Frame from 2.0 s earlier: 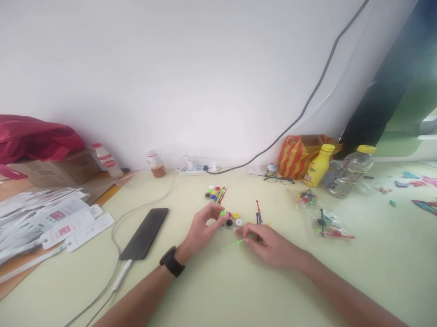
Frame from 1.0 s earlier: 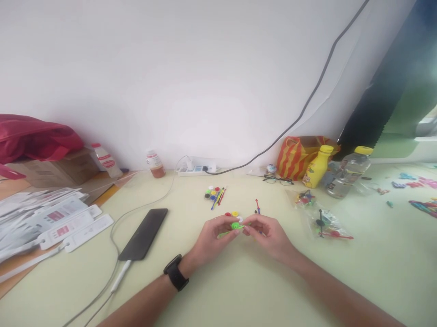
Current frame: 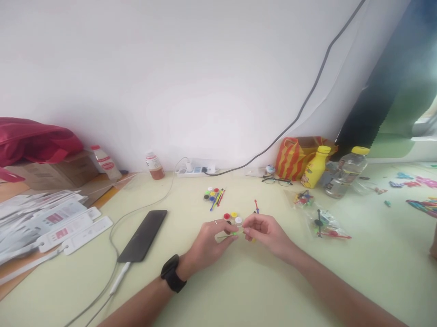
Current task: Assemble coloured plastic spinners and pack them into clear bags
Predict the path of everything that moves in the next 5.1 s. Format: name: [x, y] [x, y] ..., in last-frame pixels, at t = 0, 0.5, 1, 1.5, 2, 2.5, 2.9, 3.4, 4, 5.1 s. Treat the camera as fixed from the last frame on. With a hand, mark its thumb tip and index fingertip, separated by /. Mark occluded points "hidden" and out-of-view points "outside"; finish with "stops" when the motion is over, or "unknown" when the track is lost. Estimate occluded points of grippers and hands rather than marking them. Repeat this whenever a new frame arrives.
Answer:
green round spinner base: [236, 233] [240, 231] [236, 225] [224, 214] [214, 206] [208, 199] [209, 200] [211, 203] [210, 203] [214, 229]
green spinner arrow: [234, 234] [241, 238] [236, 230] [224, 215] [214, 207] [208, 200] [209, 201] [211, 204] [209, 205] [213, 230]
black spinner arrow: [255, 225] [255, 225] [255, 225] [255, 225] [255, 225] [255, 225] [255, 225] [255, 225] [254, 223] [257, 215]
white spinner arrow: [244, 226] [244, 226] [244, 226] [244, 226] [244, 226] [244, 226] [249, 234] [250, 235] [251, 225] [251, 225]
left hand: [237, 237]/[239, 234] [240, 237]/[242, 230] [235, 230]/[235, 225] [224, 213]/[228, 216] [213, 205]/[216, 207] [208, 201]/[208, 204] [208, 201]/[209, 198] [210, 203]/[212, 200] [193, 192]/[209, 199] [213, 224]/[209, 226]
right hand: [243, 229]/[244, 230] [247, 222]/[244, 218] [253, 221]/[266, 250] [253, 217]/[251, 235] [259, 223]/[257, 226] [259, 223]/[255, 227] [260, 222]/[258, 228] [259, 222]/[259, 228] [259, 218]/[260, 224] [263, 216]/[256, 216]

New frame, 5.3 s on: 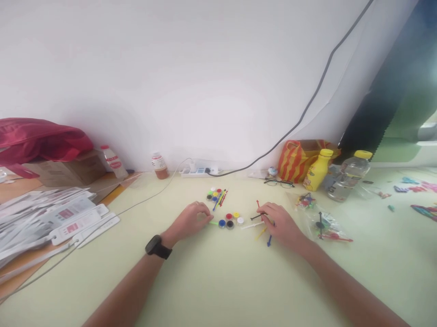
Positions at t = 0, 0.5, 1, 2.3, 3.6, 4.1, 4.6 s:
green round spinner base: [213, 225] [204, 221] stops
green spinner arrow: [213, 223] [202, 222] stops
black round spinner base: [230, 223] hidden hidden [234, 227] [240, 226] [233, 218] [209, 196]
black spinner arrow: [259, 215] [254, 213] [254, 208] [233, 229] [241, 230] [235, 220] [209, 196]
left hand: [214, 219]/[210, 220] [237, 235]/[240, 232] [231, 228]/[240, 226] [240, 232]/[241, 224] [240, 232]/[239, 226] [233, 220]/[233, 217] [206, 194]/[211, 198]
right hand: [265, 217]/[257, 217] [264, 214]/[258, 217] [265, 209]/[258, 209] [247, 226]/[245, 230] [252, 224]/[252, 202] [262, 210]/[265, 240] [253, 221]/[255, 230]

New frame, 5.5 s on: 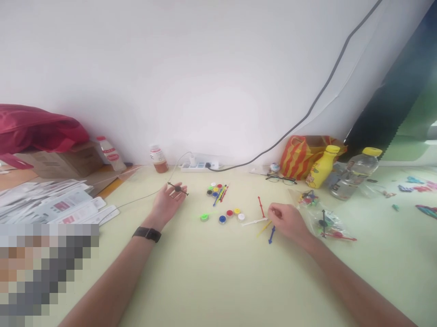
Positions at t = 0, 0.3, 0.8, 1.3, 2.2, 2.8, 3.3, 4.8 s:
black round spinner base: [178, 188] [185, 196] [199, 211] [191, 220] stops
black spinner arrow: [178, 188] [184, 191] [201, 211] [191, 221] stops
white round spinner base: [241, 216] [241, 216] [241, 216] [241, 216] [241, 226] [240, 232] [241, 232] [244, 242]
white spinner arrow: [254, 222] [254, 222] [254, 222] [252, 222] [249, 220] [242, 230] [243, 233] [247, 245]
left hand: [171, 184]/[181, 184] [193, 190]/[191, 197] [211, 215]/[208, 215] [206, 200]/[206, 201] [235, 232]/[243, 222] [239, 235]/[244, 233] [240, 238]/[242, 240] [223, 219]/[227, 216]
right hand: [271, 213]/[274, 221] [269, 212]/[272, 220] [266, 215]/[263, 219] [261, 223]/[257, 225] [254, 220]/[251, 223] [245, 230]/[243, 235] [247, 231]/[246, 234] [270, 225]/[270, 228]

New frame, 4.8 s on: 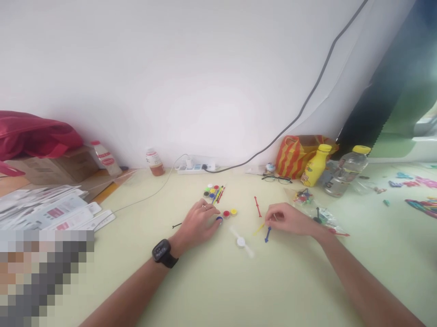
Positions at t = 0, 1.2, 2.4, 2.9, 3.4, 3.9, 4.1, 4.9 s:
blue round spinner base: [219, 219] [222, 210] [235, 224] [235, 227] [235, 228] [237, 226] [235, 223] [214, 197]
blue spinner arrow: [268, 233] [266, 227] [235, 225] [232, 230] [233, 230] [238, 230] [237, 227] [215, 198]
left hand: [220, 220]/[223, 217] [227, 216]/[226, 209] [240, 233]/[242, 224] [239, 233]/[243, 226] [236, 233]/[236, 229] [236, 229]/[237, 226] [234, 225]/[236, 221] [211, 199]/[213, 195]
right hand: [266, 224]/[266, 227] [273, 232]/[273, 231] [242, 226]/[238, 228] [241, 228]/[242, 229] [246, 221]/[244, 221] [252, 215]/[248, 212] [252, 217]/[247, 203] [264, 222]/[262, 224]

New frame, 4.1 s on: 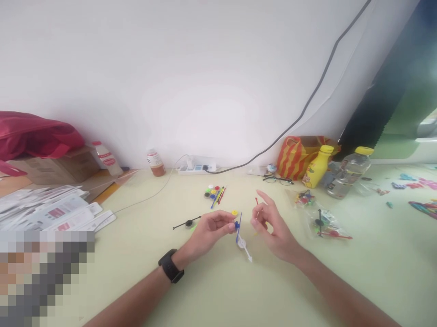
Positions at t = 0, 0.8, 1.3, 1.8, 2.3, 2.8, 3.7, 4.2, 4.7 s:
blue round spinner base: [237, 224] [215, 198] [213, 197] [210, 196] [206, 203] [198, 216] [215, 233] [223, 239] [236, 235]
blue spinner arrow: [239, 228] [216, 199] [213, 198] [210, 197] [206, 205] [201, 216] [216, 235] [225, 239] [237, 237]
yellow spinner arrow: [261, 228] [261, 228] [260, 224] [261, 212] [261, 210] [260, 211] [250, 237] [248, 238] [253, 226]
left hand: [236, 227]/[237, 222] [212, 200]/[215, 196] [207, 194]/[213, 194] [200, 190]/[211, 193] [208, 203]/[211, 200] [206, 217]/[202, 218] [218, 209]/[221, 213] [230, 247]/[225, 241] [237, 242]/[240, 237]
right hand: [254, 219]/[249, 204] [266, 224]/[263, 226] [266, 227]/[264, 230] [264, 218]/[257, 215] [265, 216]/[263, 217] [265, 217]/[260, 217] [246, 240]/[245, 240] [244, 242]/[244, 242] [257, 228]/[255, 233]

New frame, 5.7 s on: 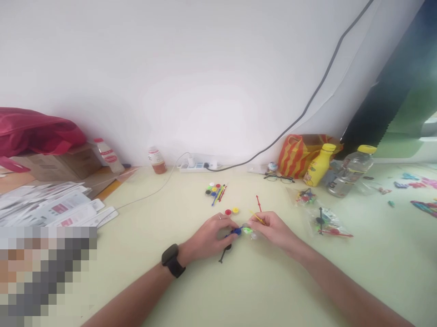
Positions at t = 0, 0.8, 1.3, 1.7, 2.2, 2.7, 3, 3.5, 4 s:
green round spinner base: [247, 231] [242, 243] [240, 251] stops
green spinner arrow: [247, 232] [244, 240] [240, 251] stops
white round spinner base: [253, 235] [259, 257] [246, 262] stops
white spinner arrow: [253, 234] [260, 260] [246, 264] stops
blue round spinner base: [237, 232] [237, 234] [241, 237] [244, 241] stops
blue spinner arrow: [237, 231] [239, 232] [242, 236] [245, 240] stops
yellow round spinner base: [236, 211] [236, 211] [236, 211] [236, 211] [236, 221] [233, 221] [236, 225] [235, 226] [238, 223]
yellow spinner arrow: [258, 218] [256, 225] [251, 234] [255, 209] [249, 209] [235, 222] [237, 226] [235, 227] [238, 231]
left hand: [237, 237]/[242, 234] [245, 252]/[250, 231] [251, 285]/[262, 233] [232, 230]/[239, 215] [235, 230]/[239, 221] [240, 228]/[237, 221] [243, 232]/[243, 226] [240, 231]/[239, 229] [238, 225]/[238, 225]
right hand: [247, 222]/[253, 232] [253, 224]/[268, 235] [254, 236]/[260, 248] [256, 211]/[253, 213] [253, 213]/[250, 207] [247, 220]/[246, 224] [244, 227]/[242, 232] [245, 224]/[242, 225] [250, 218]/[248, 207]

